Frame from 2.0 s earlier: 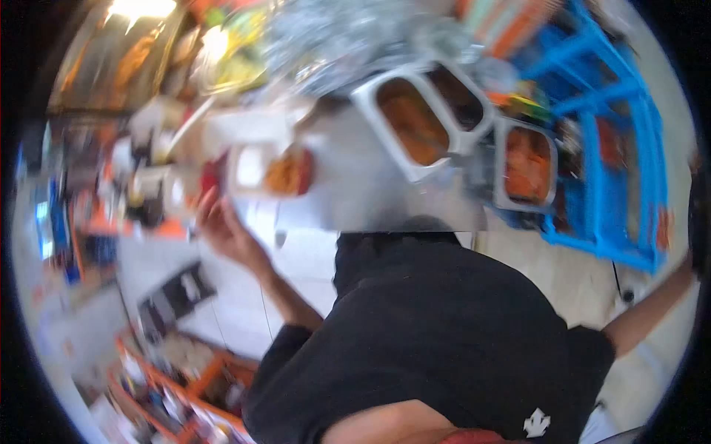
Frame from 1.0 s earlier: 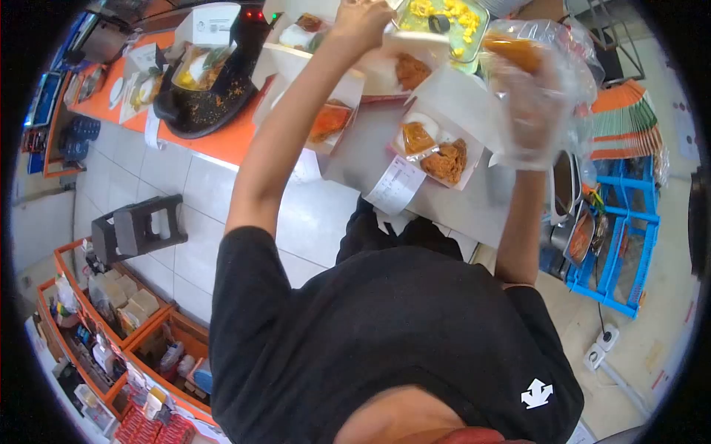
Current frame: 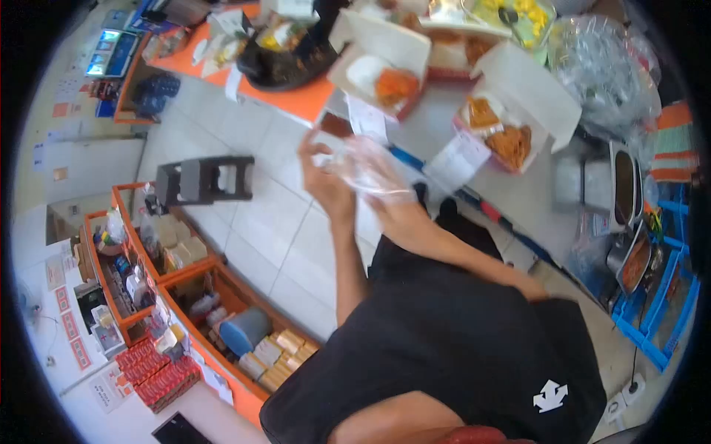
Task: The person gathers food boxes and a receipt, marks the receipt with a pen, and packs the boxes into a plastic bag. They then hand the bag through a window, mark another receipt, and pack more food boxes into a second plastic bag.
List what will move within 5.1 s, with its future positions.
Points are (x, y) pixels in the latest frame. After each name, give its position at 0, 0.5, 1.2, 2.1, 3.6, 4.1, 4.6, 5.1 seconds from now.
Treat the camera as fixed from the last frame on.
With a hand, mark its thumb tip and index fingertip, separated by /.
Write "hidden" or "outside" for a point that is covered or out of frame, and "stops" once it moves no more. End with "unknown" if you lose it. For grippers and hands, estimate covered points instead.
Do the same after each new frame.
red box of rice, fried chicken and curry packet: (502, 124) (502, 124) (509, 160) (394, 250) (304, 411) (283, 423) stops
red box of rice and fried chicken: (458, 50) (458, 50) (458, 50) (468, 65) (253, 355) (249, 402) stops
long white receipt: (455, 163) (467, 156) (430, 182) (396, 298) (324, 412) (309, 426) hidden hidden
yellow curry sauce packet: (481, 112) (481, 112) (488, 156) (381, 275) (314, 418) (291, 426) stops
yellow curry sauce packet: (482, 34) (444, 38) (444, 38) (452, 50) (254, 362) (252, 405) stops
left hand: (353, 147)/(320, 129) (469, 172)/(465, 143) (441, 168)/(444, 156) (353, 267)/(374, 251) (312, 429)/(307, 417) (306, 439)/outside (173, 386)/(183, 387) (234, 89)/(234, 87)
right hand: (371, 193)/(355, 161) (563, 202)/(579, 181) (548, 187)/(546, 189) (495, 87)/(501, 86) (236, 340)/(232, 344) (234, 382)/(229, 375) (285, 191)/(285, 192) (432, 52)/(428, 53)

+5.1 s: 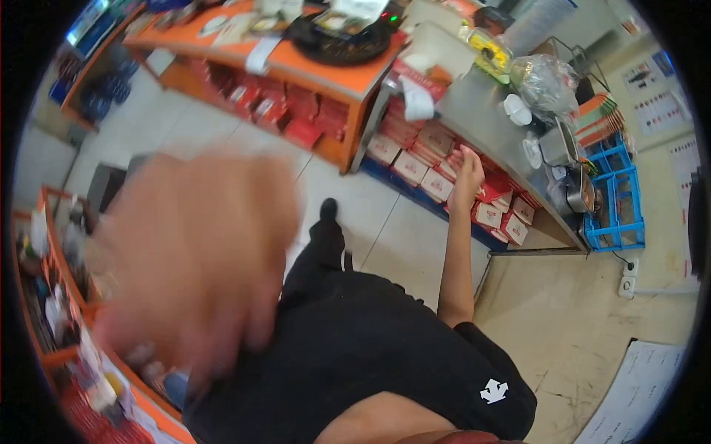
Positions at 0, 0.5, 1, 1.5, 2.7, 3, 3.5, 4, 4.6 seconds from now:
red box of rice, chicken and chili packet: (428, 64) (436, 28) (494, 62) (484, 77) (134, 388) (144, 429) outside stops
red box of rice, egg and greens: (469, 84) (469, 84) (449, 3) (446, 16) outside outside outside outside outside
white receipt with handwriting: (417, 100) (412, 104) (387, 36) hidden outside outside outside outside outside
orange chili sauce packet: hidden (436, 84) (490, 113) (481, 112) (135, 378) (144, 423) outside stops
left hand: (229, 254)/(233, 255) (411, 114)/(405, 119) (395, 21)/(382, 22) (392, 50)/(387, 47) outside outside outside outside outside
right hand: (470, 147)/(461, 144) (447, 96)/(449, 101) (500, 115)/(500, 120) (495, 118)/(490, 120) (139, 365)/(139, 364) (143, 415)/(142, 410) outside outside outside

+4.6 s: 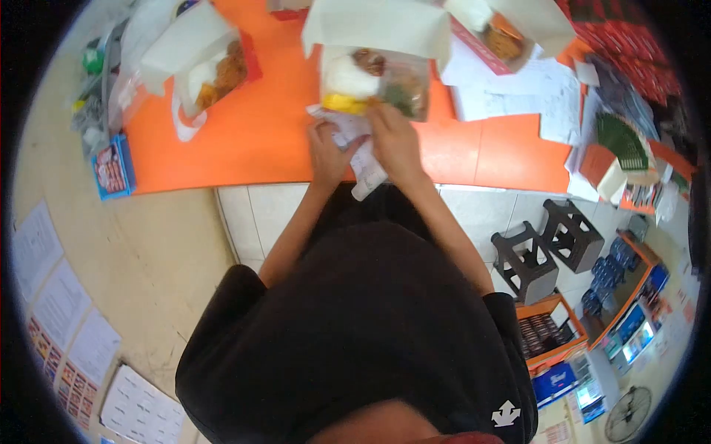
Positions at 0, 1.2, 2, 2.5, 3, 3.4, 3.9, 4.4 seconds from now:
blue box of rice, egg and golden chicken: (458, 403) (458, 403) (459, 404) (465, 388) (463, 407) (464, 401) stops
white paper receipt: (456, 390) (456, 390) (478, 404) hidden hidden hidden hidden hidden
left hand: (363, 136)/(337, 122) (484, 368)/(485, 366) (471, 404)/(473, 398) (471, 387)/(472, 388) (462, 398)/(462, 401) (473, 403)/(472, 398) (471, 400)/(471, 394) (478, 399)/(482, 401)
right hand: (374, 127)/(370, 111) (423, 409)/(424, 405) (409, 409)/(406, 408) (409, 413)/(409, 411) (406, 408)/(408, 404) (401, 414)/(401, 412) (404, 415)/(402, 409) (398, 415)/(395, 413)

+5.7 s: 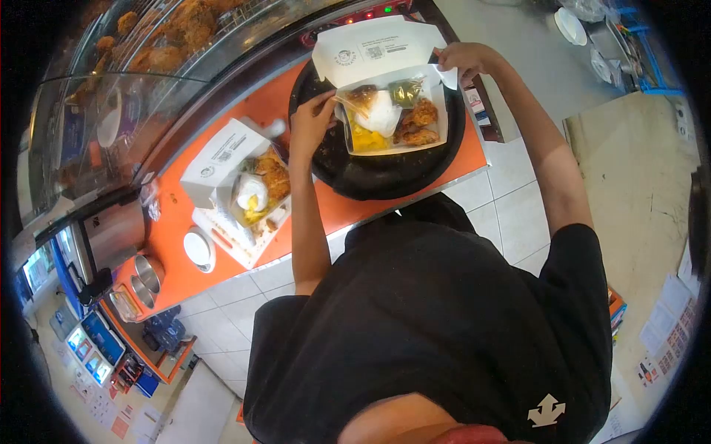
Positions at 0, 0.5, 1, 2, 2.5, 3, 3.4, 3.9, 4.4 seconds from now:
blue box of rice, egg and dark chicken: (391, 109) (390, 112) (392, 114) (393, 100) (379, 179) (427, 157) (446, 190) (454, 185) (507, 342)
blue box of rice, egg and golden chicken: (250, 183) (250, 183) (250, 183) (250, 183) (250, 183) (254, 180) (252, 166) (426, 184) (568, 215)
left hand: (336, 97)/(335, 91) (340, 104)/(338, 98) (341, 108)/(336, 99) (324, 115)/(314, 83) (288, 228)/(273, 204) (233, 204)/(228, 194) (224, 196)/(225, 187) (300, 82)/(290, 64) (580, 209)/(580, 199)
right hand: (443, 64)/(446, 69) (440, 95)/(443, 96) (437, 107)/(439, 104) (446, 71)/(433, 61) (426, 157)/(412, 142) (463, 178)/(441, 158) (484, 211)/(467, 190) (502, 235)/(487, 207) (508, 374)/(514, 360)

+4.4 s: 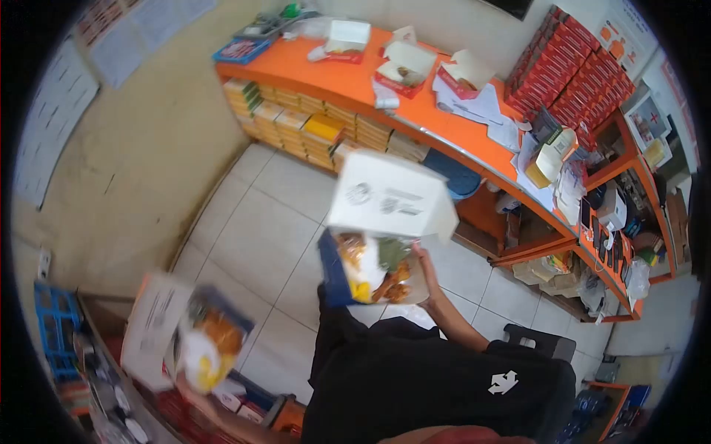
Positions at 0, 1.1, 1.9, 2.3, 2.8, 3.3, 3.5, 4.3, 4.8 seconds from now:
red box of rice, fried chicken and curry packet: (347, 42) (347, 42) (344, 53) (317, 58) (318, 48) stops
red box of rice and fried chicken: (400, 42) (400, 42) (392, 45) (358, 44) stops
red box of rice, chicken and chili packet: (464, 75) (464, 75) (464, 75) (464, 75) (464, 75) (462, 84) (461, 83) (414, 53) (414, 53)
blue box of rice, egg and dark chicken: (378, 261) (505, 127) stops
blue box of rice, egg and golden chicken: (200, 339) (465, 117) (465, 127) stops
long white receipt: (317, 53) (317, 53) (320, 59) (298, 66) (292, 58) stops
yellow curry sauce packet: hidden (364, 33) (335, 47) (310, 54) hidden hidden hidden (308, 58) (308, 58)
left hand: (184, 375)/(179, 365) (447, 104)/(434, 87) (326, 44)/(325, 45) (300, 48)/(300, 52) (353, 16)/(356, 18) (443, 72)/(437, 83) (448, 74)/(439, 81) (340, 14)/(342, 16) (299, 24)/(302, 22)
right hand: (417, 244)/(392, 242) (507, 103)/(501, 107) (399, 27)/(400, 41) (361, 25)/(360, 28) (483, 68)/(489, 72) (476, 91)/(476, 97) (474, 91)/(476, 96) (457, 35)/(457, 34) outside

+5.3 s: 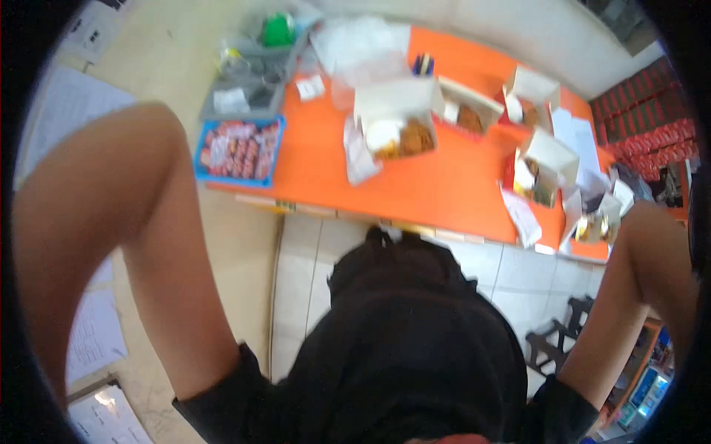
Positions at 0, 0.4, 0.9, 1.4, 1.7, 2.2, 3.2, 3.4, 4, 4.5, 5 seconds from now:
long white receipt: (358, 155) (358, 155) (358, 155) (358, 155) (358, 155) (358, 155) (347, 158) (346, 159) (327, 149) (323, 144) (323, 135)
black pen: (537, 76) (537, 76) (537, 76) (537, 76) (537, 76) (502, 91) (355, 166) (366, 172) (372, 179) (341, 165) hidden
left hand: (307, 89)/(299, 54) (292, 130)/(267, 21) (519, 95)/(520, 14) (602, 100)/(605, 59) (565, 88)/(546, 51) (352, 194)/(332, 192) (352, 183)/(340, 163) (353, 184)/(338, 160) (351, 170)/(333, 145) (348, 192)/(322, 148) (350, 167)/(324, 136)

